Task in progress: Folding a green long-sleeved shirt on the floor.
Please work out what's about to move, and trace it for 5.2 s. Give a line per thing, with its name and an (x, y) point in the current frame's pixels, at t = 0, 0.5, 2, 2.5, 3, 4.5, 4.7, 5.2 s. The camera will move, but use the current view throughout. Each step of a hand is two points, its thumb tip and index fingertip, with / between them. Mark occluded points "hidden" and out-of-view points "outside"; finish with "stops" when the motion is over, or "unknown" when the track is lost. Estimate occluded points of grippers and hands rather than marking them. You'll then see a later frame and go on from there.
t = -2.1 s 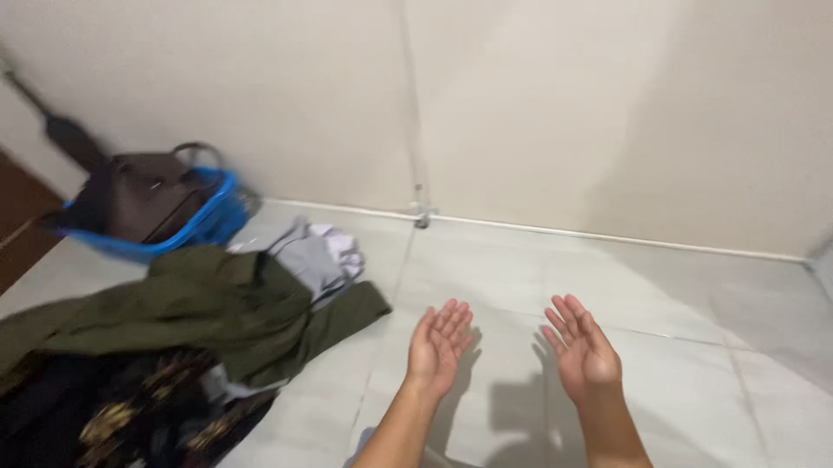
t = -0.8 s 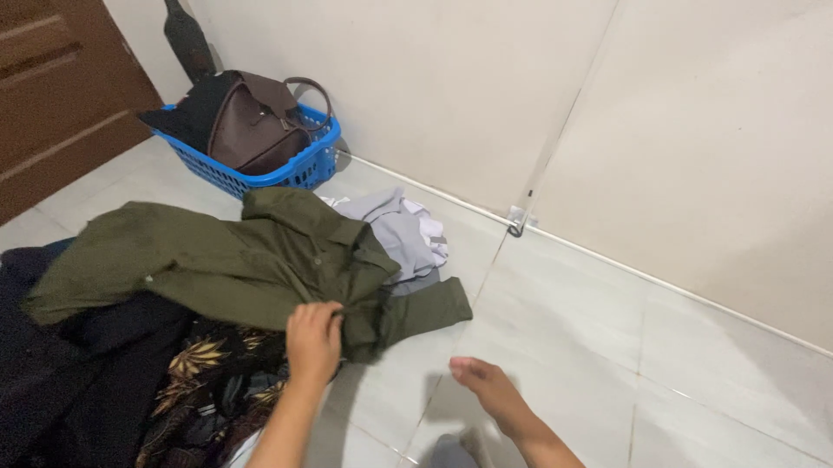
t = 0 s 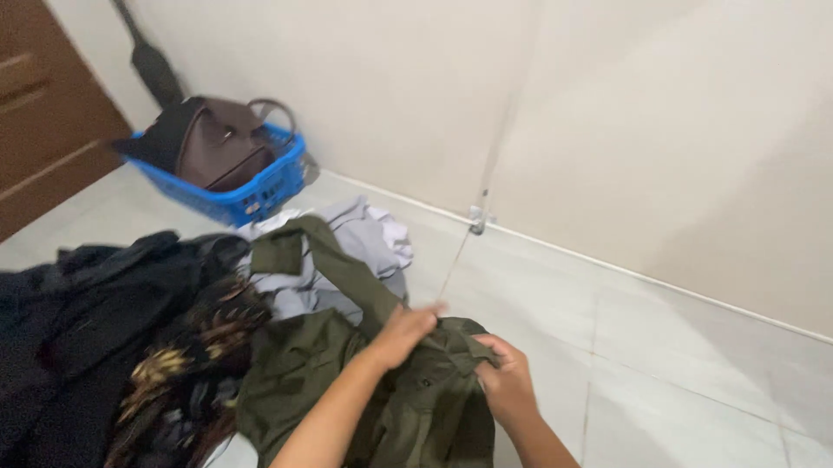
green long-sleeved shirt: (391, 403) (572, 433) (689, 359) (756, 457) outside (800, 384) (818, 370) (828, 416)
left hand: (425, 317)/(432, 299) (576, 293)/(580, 307) (736, 184)/(727, 194) (606, 326)/(599, 291) (585, 316)/(587, 308) (591, 119)/(590, 102) (624, 129)/(611, 116) (647, 209)/(653, 195)
right hand: (470, 365)/(461, 355) (593, 378)/(585, 339) (687, 330)/(674, 316) outside outside/(807, 433) outside outside outside

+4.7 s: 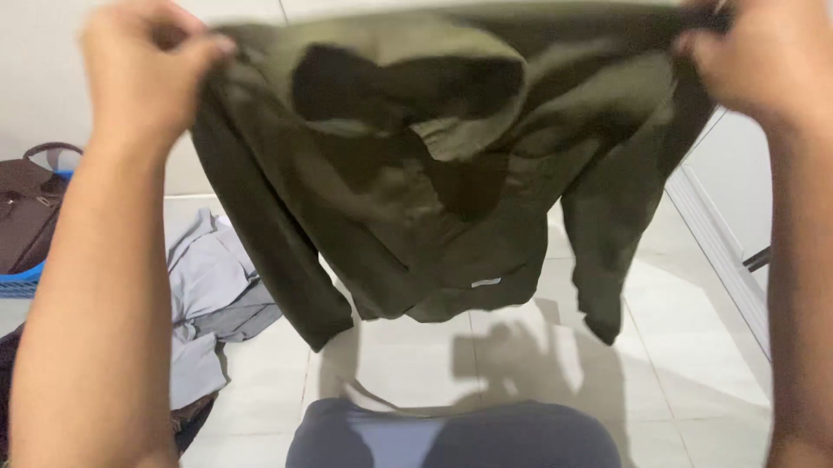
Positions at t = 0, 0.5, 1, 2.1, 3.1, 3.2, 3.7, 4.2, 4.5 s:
green long-sleeved shirt: (436, 182) (451, 212) (475, 232) (642, 246) (425, 301) (424, 301) (430, 314) (427, 318) (432, 309)
left hand: (219, 44)/(197, 35) (261, 106)/(267, 93) (270, 151)/(274, 144) (552, 376)/(543, 368) (292, 388)/(293, 388) (287, 389)/(288, 390) (296, 403)/(298, 406) (289, 395)/(273, 396) (326, 342)/(319, 319)
right hand: (691, 31)/(701, 15) (750, 35)/(757, 22) (665, 78)/(661, 79) unknown

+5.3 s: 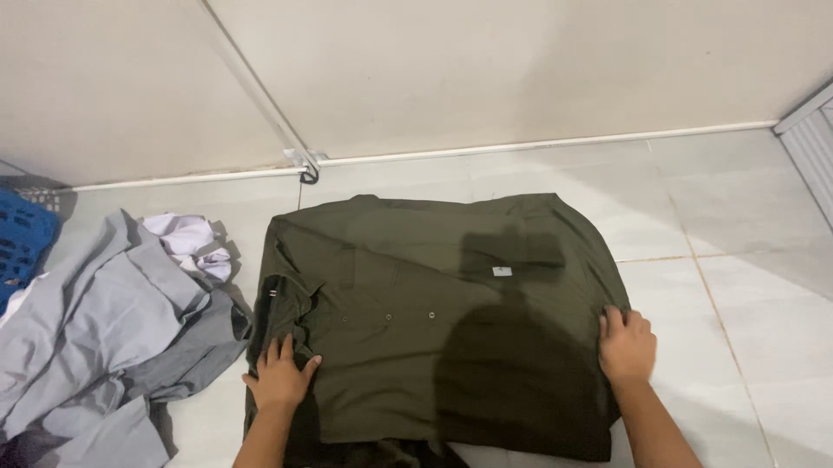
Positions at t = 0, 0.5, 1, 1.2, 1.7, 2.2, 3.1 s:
green long-sleeved shirt: (436, 325) (455, 323) (437, 316) (443, 309) (447, 323) (450, 327) (456, 378)
left hand: (319, 360)/(286, 335) (269, 318)/(252, 305) (207, 313)/(209, 314) (284, 328)/(278, 312) (270, 403)/(249, 399) (288, 428)/(297, 426) outside
right hand: (607, 319)/(620, 309) (551, 304)/(555, 292) (523, 318)/(535, 291) (521, 313)/(533, 287) (512, 381)/(512, 344) outside outside

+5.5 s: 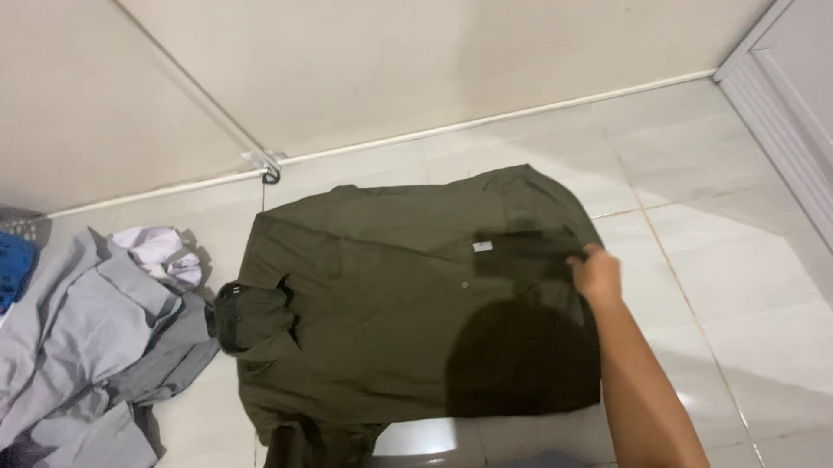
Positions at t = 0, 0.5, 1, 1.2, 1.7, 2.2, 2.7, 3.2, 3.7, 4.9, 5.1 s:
green long-sleeved shirt: (416, 306) (436, 306) (432, 312) (428, 314) (417, 319) (418, 315) (421, 311) (413, 299) (429, 308) (435, 324) (438, 319)
right hand: (569, 263)/(584, 255) (590, 343)/(619, 333) (592, 325)/(610, 312) (573, 262)/(594, 255) (565, 249)/(586, 248) (578, 254)/(587, 248) (529, 213)/(546, 204) (499, 153)/(501, 159) (455, 243)/(461, 225) (543, 224)/(555, 214) (541, 205)/(548, 200)

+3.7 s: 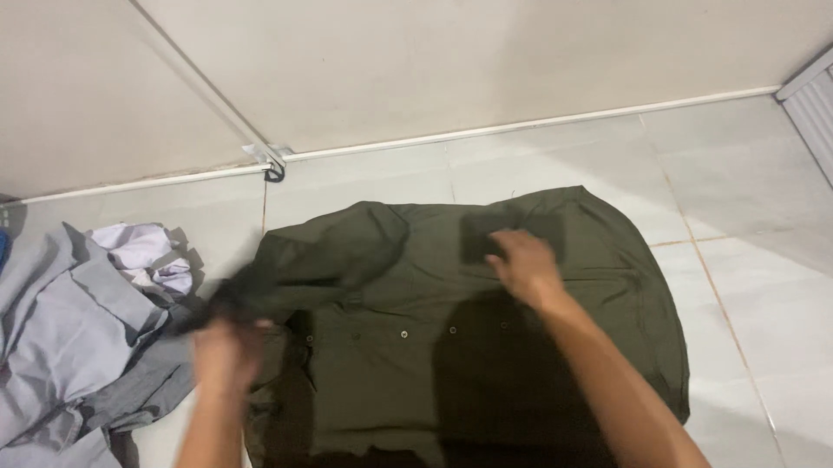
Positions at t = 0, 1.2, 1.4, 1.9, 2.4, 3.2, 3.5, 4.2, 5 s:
green long-sleeved shirt: (456, 331) (458, 345) (462, 340) (467, 329) (471, 322) (460, 311) (459, 311) (467, 302) (481, 318)
left hand: (252, 309)/(257, 302) (347, 290)/(333, 275) (372, 249)/(356, 230) (356, 191)/(355, 202) (417, 308)/(397, 275) (445, 362)/(426, 320) (452, 389)/(436, 346) (451, 377)/(433, 338) outside/(420, 411)
right hand: (488, 258)/(495, 237) (586, 241)/(600, 230) (584, 218)/(591, 213) (610, 202)/(608, 194) (545, 284)/(558, 251) (666, 309)/(677, 301) (634, 314)/(649, 310) (650, 409)/(660, 384) (654, 372)/(675, 351)

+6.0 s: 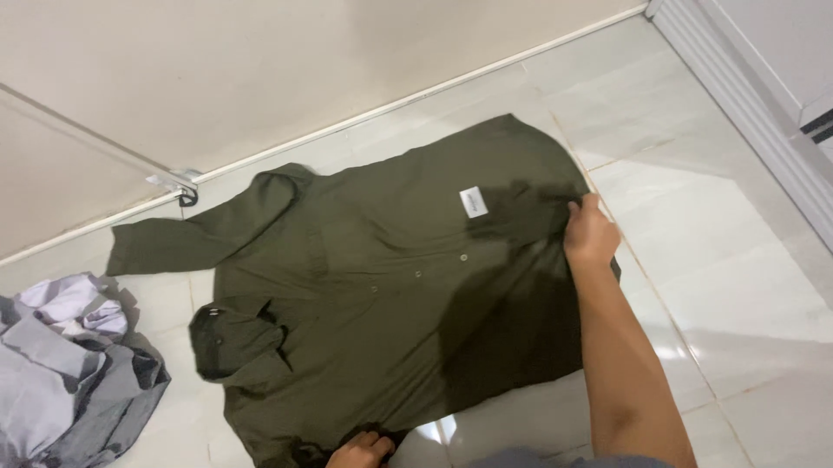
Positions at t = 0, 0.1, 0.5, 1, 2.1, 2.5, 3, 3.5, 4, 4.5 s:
green long-sleeved shirt: (404, 279) (405, 286) (411, 282) (398, 293) (385, 300) (399, 298) (400, 279) (399, 288) (400, 283) (376, 286)
left hand: (387, 451)/(386, 450) (384, 451)/(387, 451) (293, 365)/(287, 349) (294, 366)/(266, 341) (409, 334)/(393, 297) (373, 252)/(352, 224) (389, 252)/(364, 224) (414, 312)/(395, 278) (297, 373)/(278, 338) (172, 351)/(153, 351)
right hand: (566, 207)/(581, 209) (569, 208)/(584, 208) (589, 306)/(613, 285) (569, 364)/(580, 338) (516, 138)/(522, 139) (540, 180)/(546, 165) (473, 253)/(483, 215) (498, 303)/(511, 264) (497, 321)/(503, 278) (396, 336)/(399, 298)

